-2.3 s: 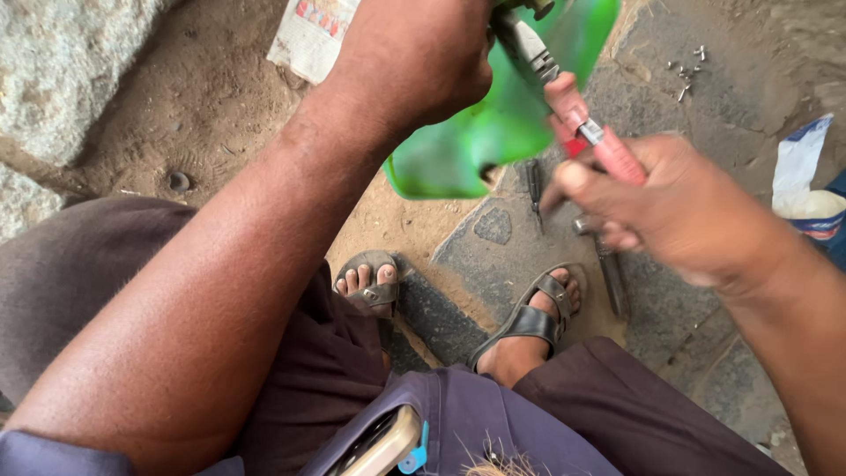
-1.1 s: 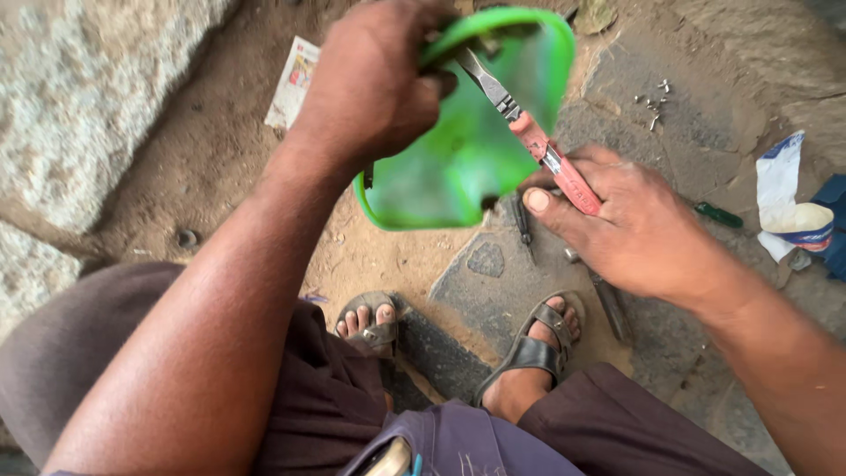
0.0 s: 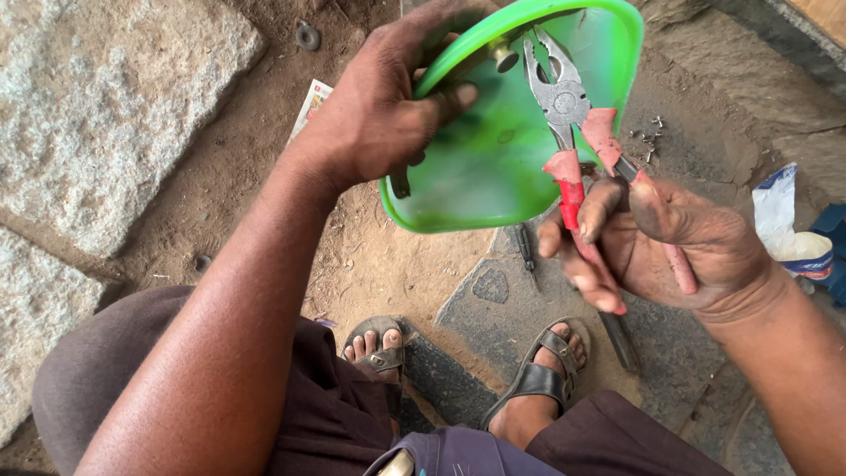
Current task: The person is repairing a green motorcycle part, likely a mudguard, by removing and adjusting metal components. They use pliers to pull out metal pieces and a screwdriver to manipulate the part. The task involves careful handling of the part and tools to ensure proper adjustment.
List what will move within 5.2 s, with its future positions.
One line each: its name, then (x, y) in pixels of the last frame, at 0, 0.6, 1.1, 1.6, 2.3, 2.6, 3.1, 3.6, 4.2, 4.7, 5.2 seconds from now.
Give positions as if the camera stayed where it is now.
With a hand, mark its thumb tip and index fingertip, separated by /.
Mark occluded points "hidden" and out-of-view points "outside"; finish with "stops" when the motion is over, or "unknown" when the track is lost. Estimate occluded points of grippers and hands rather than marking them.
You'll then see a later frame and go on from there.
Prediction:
green plastic bicycle saddle: (502, 130) (440, 134) (452, 192) (473, 206) (473, 206) (483, 205) (504, 252) (510, 274) (517, 276) stops
red-handled pliers: (582, 145) (585, 212) (616, 256) (642, 252) stops
long green-handled screwdriver: (686, 230) (686, 230) (686, 230) (686, 230) (686, 230) (686, 230) (713, 230) (639, 283) (587, 270) (597, 273) (586, 269)
short black screwdriver: (524, 247) (524, 247) (524, 247) (589, 251) (653, 255) (686, 255) (660, 205) stops
left hand: (462, 109)/(479, 20) (403, 71)/(420, 45) (440, 131)/(472, 87) (463, 144)/(486, 92) (467, 150)/(486, 110) (470, 142)/(480, 119) (472, 199)/(465, 188) (482, 231)/(464, 223) (490, 234)/(471, 233) (493, 237)/(477, 233) (493, 236)/(478, 229)
right hand: (652, 185)/(590, 236) (602, 252)/(628, 243) (610, 232)/(627, 222) (538, 276)/(555, 263) (725, 292)/(705, 256) (738, 296)/(739, 269) (731, 266)/(746, 253) (646, 305)/(644, 272) (613, 300)/(606, 280) (627, 298)/(617, 283) (611, 293)/(597, 273)

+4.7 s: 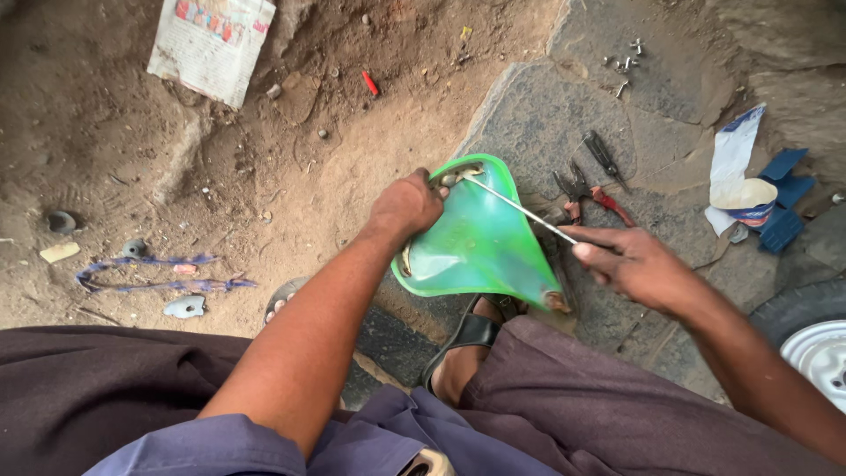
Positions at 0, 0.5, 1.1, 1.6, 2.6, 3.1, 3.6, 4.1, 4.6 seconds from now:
green plastic bicycle saddle: (473, 235) (474, 230) (471, 228) (474, 225) (475, 232) (479, 243) (494, 232) (544, 183) (500, 203)
red-handled pliers: (586, 202) (586, 202) (586, 202) (586, 202) (586, 202) (586, 202) (586, 202) (629, 198) (697, 192)
long green-handled screwdriver: (549, 227) (540, 225) (557, 216) (533, 233) (548, 224) (564, 271) stops
left hand: (443, 190)/(424, 186) (443, 190)/(426, 182) (442, 184)/(424, 179) (442, 187)/(424, 183) (445, 192)/(426, 188) (462, 210)/(461, 182) (486, 197)/(490, 167) (509, 136)/(520, 68) (467, 151)/(493, 73)
right hand: (576, 251)/(564, 234) (564, 248)/(549, 227) (587, 247)/(577, 229) (552, 254)/(541, 237) (589, 258)/(588, 246) (566, 237)/(595, 187) (575, 237)/(598, 196) (567, 229)/(586, 227) (638, 234)/(622, 233)

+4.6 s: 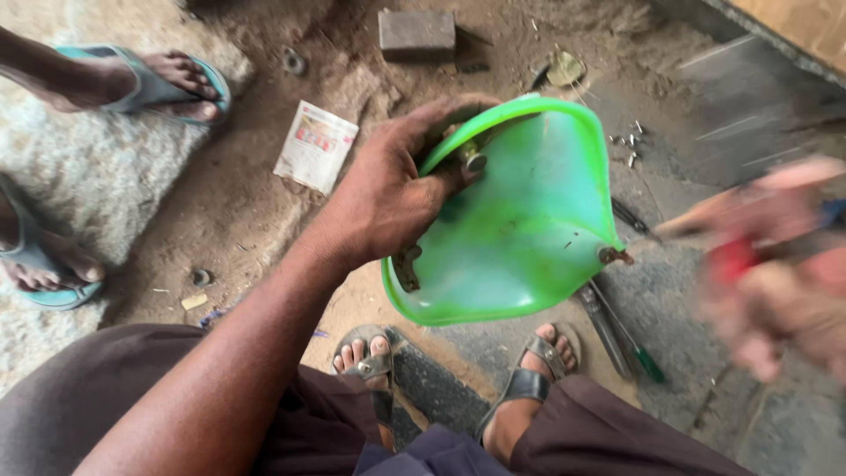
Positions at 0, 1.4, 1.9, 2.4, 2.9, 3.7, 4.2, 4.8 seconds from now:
green plastic bicycle saddle: (509, 218) (459, 253) (426, 217) (452, 224) (459, 213) (459, 222) (456, 208) (456, 202)
red-handled pliers: (734, 225) (546, 253) (545, 254) (518, 235) (515, 244) (516, 233) (536, 199) (538, 208)
left hand: (476, 171)/(495, 108) (462, 197)/(485, 141) (426, 180)/(451, 137) (440, 174)/(460, 130) (448, 188)/(464, 138) (432, 181)/(441, 156) (431, 202)/(430, 181) (430, 186)/(434, 175)
right hand: (678, 273)/(665, 278) (579, 282)/(527, 279) (583, 275)/(524, 279) (545, 268)/(512, 221) (546, 263)/(492, 265) (533, 255)/(504, 249) (548, 245)/(533, 172) (540, 258)/(526, 208)

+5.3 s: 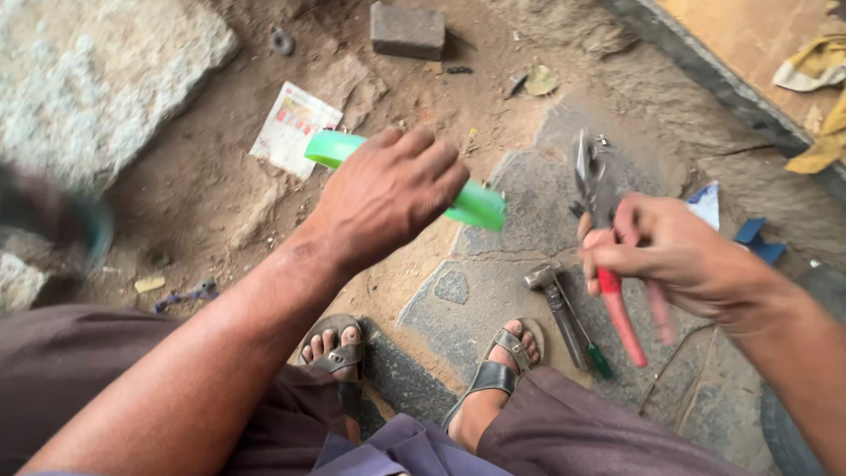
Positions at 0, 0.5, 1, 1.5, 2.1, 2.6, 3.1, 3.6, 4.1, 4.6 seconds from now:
green plastic bicycle saddle: (410, 182) (414, 196) (419, 201) (424, 200) (456, 224) (455, 240) (427, 256) (449, 206) (458, 215) (441, 231)
red-handled pliers: (608, 238) (579, 248) (550, 256) (542, 246) (532, 245) (517, 236) (597, 244) (552, 245) (552, 246) (558, 219)
left hand: (444, 182)/(446, 170) (441, 212)/(448, 193) (444, 207)/(448, 190) (446, 212)/(454, 194) (444, 205)/(436, 204) (434, 241)/(432, 240) (439, 234)/(416, 222) (441, 195)/(446, 185) (452, 195)/(439, 186) (442, 198)/(438, 183)
right hand: (597, 262)/(581, 235) (596, 240)/(537, 231) (552, 298)/(524, 268) (532, 288)/(533, 220) (533, 284)/(516, 206) (530, 246)/(504, 208) (582, 245)/(576, 231) (544, 280)/(540, 213) (541, 280)/(524, 203) (566, 241)/(569, 191)

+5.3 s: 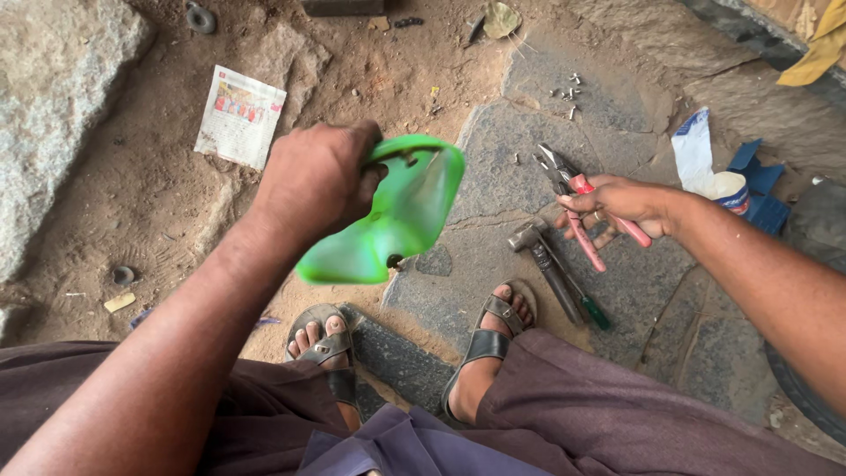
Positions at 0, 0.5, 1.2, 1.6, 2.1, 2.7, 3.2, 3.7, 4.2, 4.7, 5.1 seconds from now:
green plastic bicycle saddle: (390, 214) (389, 212) (391, 214) (390, 215) (391, 218) (412, 240) (414, 232) (409, 229) (411, 224) (412, 200) (359, 141)
red-handled pliers: (579, 193) (526, 214) (498, 233) (494, 234) (498, 231) (517, 211) (528, 207) (523, 202) (526, 202) (527, 194) (527, 205)
left hand: (381, 170)/(368, 153) (350, 169)/(369, 144) (363, 178)/(380, 148) (389, 190)/(380, 162) (389, 177)/(384, 167) (423, 187)/(406, 170) (414, 173)/(405, 160) (415, 175)/(402, 154) (414, 171)/(402, 151) (408, 155)/(391, 131) (360, 137)/(371, 117)
right hand: (566, 201)/(563, 210) (514, 234)/(509, 220) (493, 262)/(497, 251) (483, 266)/(473, 198) (491, 266)/(474, 188) (506, 263)/(494, 179) (508, 262)/(496, 156) (513, 250)/(497, 165) (505, 248)/(492, 159) (498, 252)/(501, 164) (509, 210)/(486, 192)

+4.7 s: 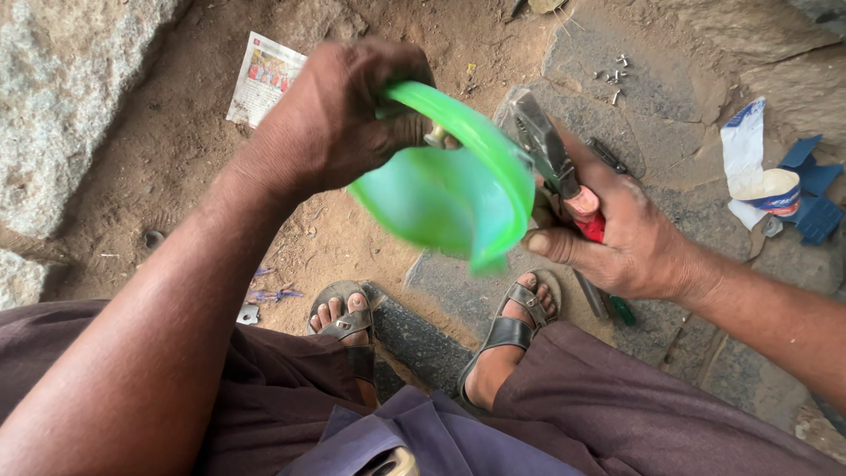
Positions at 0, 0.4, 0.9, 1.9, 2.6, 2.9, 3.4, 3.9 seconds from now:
green plastic bicycle saddle: (447, 182) (394, 118) (412, 138) (397, 155) (387, 157) (417, 143) (416, 164) (434, 168)
red-handled pliers: (568, 185) (566, 197) (552, 197) (513, 170) (499, 224) (480, 148) (516, 205) (529, 202)
left hand: (447, 134)/(431, 108) (395, 114)/(409, 93) (417, 198)/(419, 139) (423, 205)/(430, 164) (410, 210)/(420, 166) (424, 227)/(408, 169) (451, 250)/(431, 158) (444, 156)/(372, 105)
right hand: (531, 244)/(543, 151) (548, 201)/(523, 180) (544, 244)/(530, 220) (525, 186)/(495, 148) (494, 270)/(490, 251) (469, 227)/(458, 200) (529, 247)/(521, 222) (540, 255)/(525, 208)

